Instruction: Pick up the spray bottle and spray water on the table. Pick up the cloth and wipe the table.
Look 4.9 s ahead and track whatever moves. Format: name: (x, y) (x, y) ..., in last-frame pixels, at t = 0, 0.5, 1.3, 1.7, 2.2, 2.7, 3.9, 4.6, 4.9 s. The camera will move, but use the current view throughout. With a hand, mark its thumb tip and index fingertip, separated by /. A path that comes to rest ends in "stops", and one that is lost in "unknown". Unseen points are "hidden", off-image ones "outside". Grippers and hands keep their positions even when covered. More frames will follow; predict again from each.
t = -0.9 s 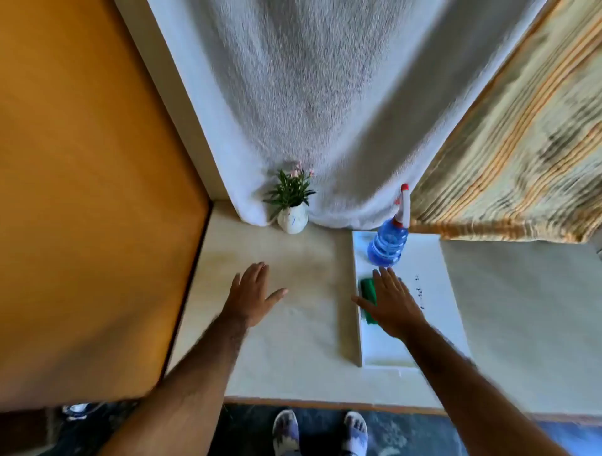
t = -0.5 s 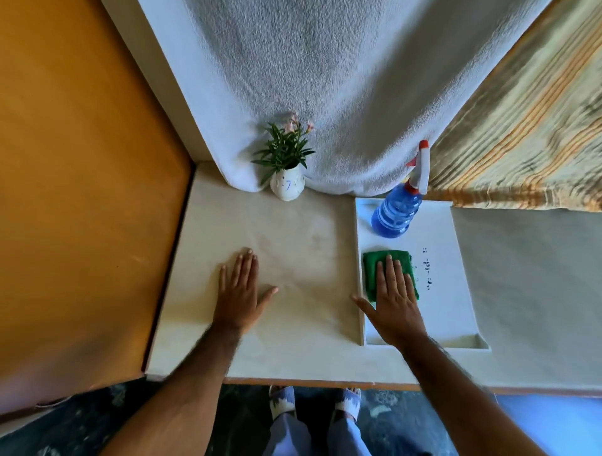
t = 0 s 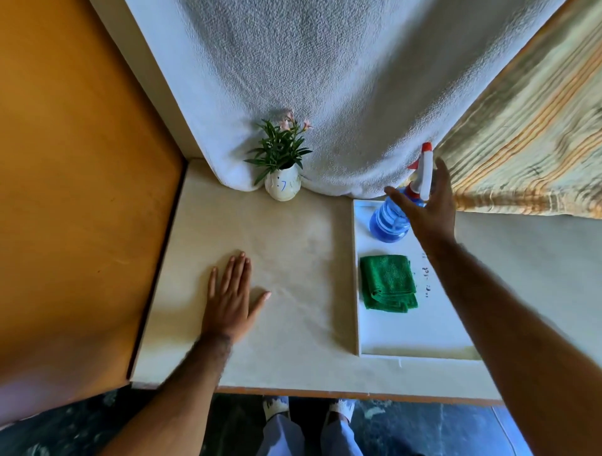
blue spray bottle: (398, 208) (399, 207) (317, 259) (317, 259) (342, 223) (397, 198) (398, 205) stops
folded green cloth: (388, 282) (388, 282) (388, 282) (388, 282) (388, 282) (388, 282) (383, 275) (275, 197) (277, 189)
right hand: (388, 191)/(427, 165) (389, 178)/(396, 162) (281, 212)/(296, 225) (283, 208)/(294, 220) (342, 184)/(337, 175) (404, 175)/(407, 156) (391, 295)/(381, 265) (286, 214)/(273, 199) (286, 205)/(271, 194)

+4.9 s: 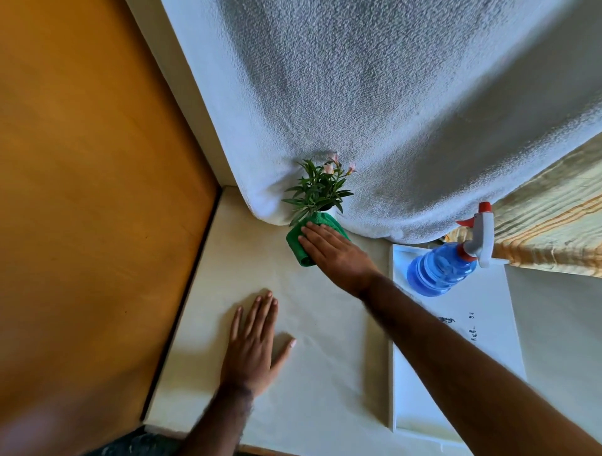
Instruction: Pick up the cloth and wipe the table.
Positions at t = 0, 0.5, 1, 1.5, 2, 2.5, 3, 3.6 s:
folded green cloth: (315, 237) (306, 247) (304, 240) (306, 240) (307, 241) (306, 239) (318, 262) (431, 342)
right hand: (320, 249)/(305, 234) (313, 257)/(301, 245) (312, 251)/(302, 238) (315, 251)/(305, 237) (320, 248)/(306, 238) (318, 248)/(304, 237) (340, 270)/(317, 253) (445, 349)/(432, 321)

